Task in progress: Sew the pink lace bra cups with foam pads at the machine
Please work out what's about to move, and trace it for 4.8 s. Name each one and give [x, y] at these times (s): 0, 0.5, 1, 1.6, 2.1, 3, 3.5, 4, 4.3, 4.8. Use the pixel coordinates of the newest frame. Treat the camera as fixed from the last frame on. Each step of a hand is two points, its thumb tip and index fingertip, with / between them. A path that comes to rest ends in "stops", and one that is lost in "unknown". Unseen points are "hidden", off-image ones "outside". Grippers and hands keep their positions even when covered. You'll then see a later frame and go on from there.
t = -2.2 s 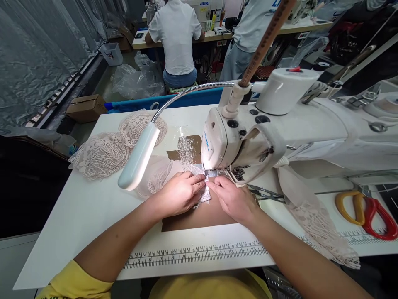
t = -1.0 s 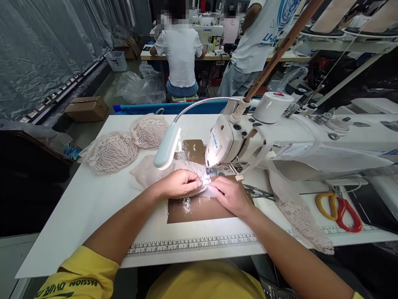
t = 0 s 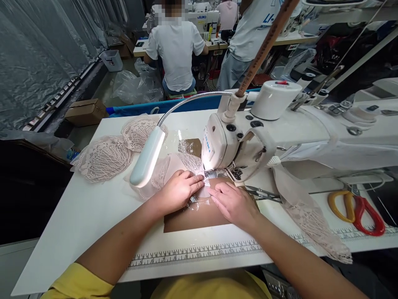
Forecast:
pink lace bra cup with foam pad: [190, 176] [185, 167] [182, 212] [182, 232] [182, 242] [194, 244] [202, 252] [200, 264] stops
black metal thread snips: [264, 194] [264, 194] [252, 191] [252, 187] [207, 198] [209, 199] [210, 200] [209, 202] [210, 209] [206, 204]
left hand: [193, 189]/[205, 183] [195, 183]/[199, 175] [195, 215]/[194, 214] [192, 201]/[190, 194] [193, 204]/[192, 204] [188, 213]/[193, 204] [185, 208]/[184, 198] [199, 213]/[198, 213] [203, 216]/[200, 221] [202, 218]/[191, 225]
right hand: [214, 195]/[209, 191] [212, 192]/[206, 184] [255, 194]/[245, 184] [257, 191]/[253, 189] [203, 202]/[193, 192] [201, 203]/[201, 202] [199, 203]/[205, 210] [206, 208]/[200, 200] [204, 213]/[197, 206] [204, 205]/[202, 203]

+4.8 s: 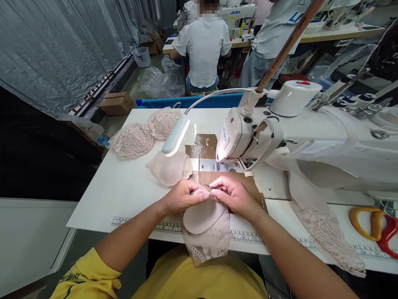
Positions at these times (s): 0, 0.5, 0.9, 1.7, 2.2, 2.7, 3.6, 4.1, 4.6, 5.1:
pink lace bra cup with foam pad: [206, 226] [229, 225] [233, 228] stops
pink lace bra cup with foam pad: [169, 169] [172, 191] [179, 194] [183, 205] [184, 206] [180, 202] [186, 204] [190, 205] stops
black metal thread snips: [215, 189] [218, 209] [211, 185] [214, 182] [210, 180] [211, 186] [208, 182] [206, 178] [212, 184] [210, 182]
left hand: [211, 198]/[199, 204] [185, 169]/[185, 166] [194, 171]/[191, 175] [201, 185]/[202, 187] [204, 189]/[201, 191] [183, 182]/[182, 183] [202, 183]/[197, 188] [205, 186]/[195, 191] [201, 184]/[194, 184] [202, 185]/[202, 188]
right hand: [213, 190]/[211, 188] [226, 209]/[224, 214] [202, 187]/[201, 181] [209, 184]/[203, 178] [206, 181]/[205, 180] [205, 184]/[208, 193] [206, 184]/[202, 180] [203, 183]/[202, 177] [203, 185]/[205, 188] [208, 185]/[204, 182]

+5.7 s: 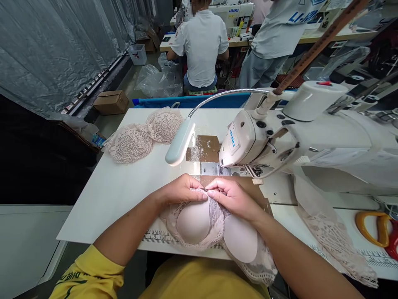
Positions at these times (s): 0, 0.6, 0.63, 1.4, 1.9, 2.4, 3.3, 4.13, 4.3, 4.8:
pink lace bra cup with foam pad: [244, 243] [233, 238] [229, 236] [162, 126] stops
pink lace bra cup with foam pad: [193, 221] [180, 237] [177, 237] [126, 143] stops
black metal thread snips: [213, 190] [249, 203] [247, 201] [189, 168] [322, 217] [276, 285] [199, 220] [209, 219] [238, 209] [261, 213]
pink lace bra cup with foam pad: [335, 243] [335, 243] [335, 243] [335, 243] [343, 262] outside [162, 287] [159, 283] [155, 293] [223, 296]
pink lace bra cup with foam pad: [308, 192] [308, 192] [308, 192] [308, 192] [312, 207] [266, 258] [169, 207] [168, 205] [168, 205] [173, 200]
left hand: [209, 197]/[198, 201] [179, 215]/[175, 216] [175, 216]/[172, 218] [138, 159]/[137, 144] [205, 212]/[200, 223] [211, 263]/[206, 254] [187, 257]/[191, 233] [184, 254]/[190, 233] [183, 243]/[172, 251] [189, 214]/[192, 201]
right hand: [208, 191]/[205, 192] [238, 205]/[242, 210] [236, 203]/[238, 207] [189, 173]/[182, 175] [317, 218]/[309, 213] outside/[258, 294] [196, 231]/[196, 234] [211, 231]/[203, 226] [230, 218]/[226, 209] [232, 270]/[219, 240]

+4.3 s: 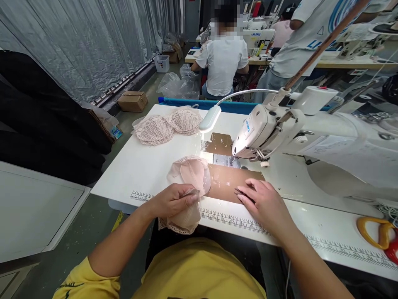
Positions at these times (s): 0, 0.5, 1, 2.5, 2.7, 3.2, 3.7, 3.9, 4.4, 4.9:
black metal thread snips: [244, 194] [265, 193] stops
pink lace bra cup with foam pad: [183, 213] [233, 222] [258, 203] [227, 197] [227, 183] [230, 192] [219, 197] [216, 197] [216, 197] [229, 198]
pink lace bra cup with foam pad: [190, 172] [191, 173] [158, 161] stops
left hand: [200, 198]/[189, 206] [203, 185]/[206, 178] [196, 203]/[202, 175] [210, 189]/[209, 195] [208, 189]/[218, 188] [200, 222]/[198, 229] [213, 210]/[214, 202] [211, 201]/[211, 195] [216, 192]/[214, 196] [227, 191]/[220, 196]
right hand: [238, 194]/[234, 190] [238, 220]/[227, 207] [232, 232]/[228, 231] [235, 196]/[234, 207] [233, 191]/[237, 206] [234, 192]/[234, 193] [219, 195]/[221, 201] [216, 195]/[220, 200] [222, 193]/[220, 192] [226, 188]/[229, 196]

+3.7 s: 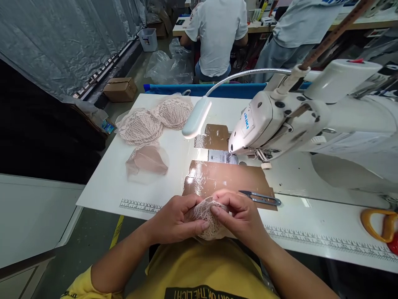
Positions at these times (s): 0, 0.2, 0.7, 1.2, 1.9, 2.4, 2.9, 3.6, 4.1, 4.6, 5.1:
pink lace bra cup with foam pad: [210, 218] [208, 219] [206, 220] [220, 223] [207, 164] [208, 171] [210, 163] [212, 164] [209, 161] [210, 158] [189, 165]
left hand: [206, 225]/[208, 213] [204, 215]/[205, 206] [210, 203]/[207, 206] [221, 203]/[214, 207] [229, 176]/[223, 179] [224, 174]/[229, 172] [229, 165]/[230, 166] [231, 170]/[234, 171] [225, 166]/[230, 163] [220, 165]/[228, 158] [183, 163]/[184, 153]
right hand: [213, 207]/[216, 214] [210, 206]/[214, 212] [216, 204]/[214, 201] [220, 200]/[224, 206] [242, 174]/[232, 176] [239, 176]/[228, 175] [243, 177]/[228, 168] [241, 173]/[229, 169] [243, 175]/[227, 166] [240, 171]/[232, 167] [246, 168]/[240, 166]

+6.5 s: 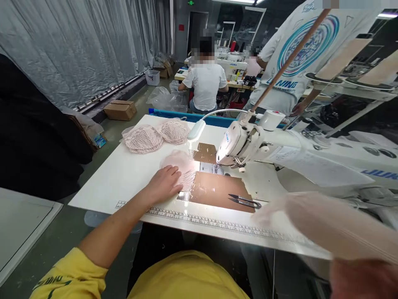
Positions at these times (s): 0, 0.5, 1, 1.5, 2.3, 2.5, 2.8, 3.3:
pink lace bra cup with foam pad: [177, 166] [166, 173] stops
bundle of pink lace and mesh cup pieces: hidden [191, 226] [290, 204] stops
pink lace and mesh cup piece: hidden hidden [220, 222] [225, 228] [205, 223] [203, 222] [204, 211] [212, 217]
left hand: [181, 184]/[181, 176] [179, 212]/[189, 207] [210, 218]/[223, 206] [205, 229]/[214, 215] [193, 203]/[198, 203] [189, 197]/[195, 199] [181, 191]/[185, 204] [193, 201]/[194, 183]

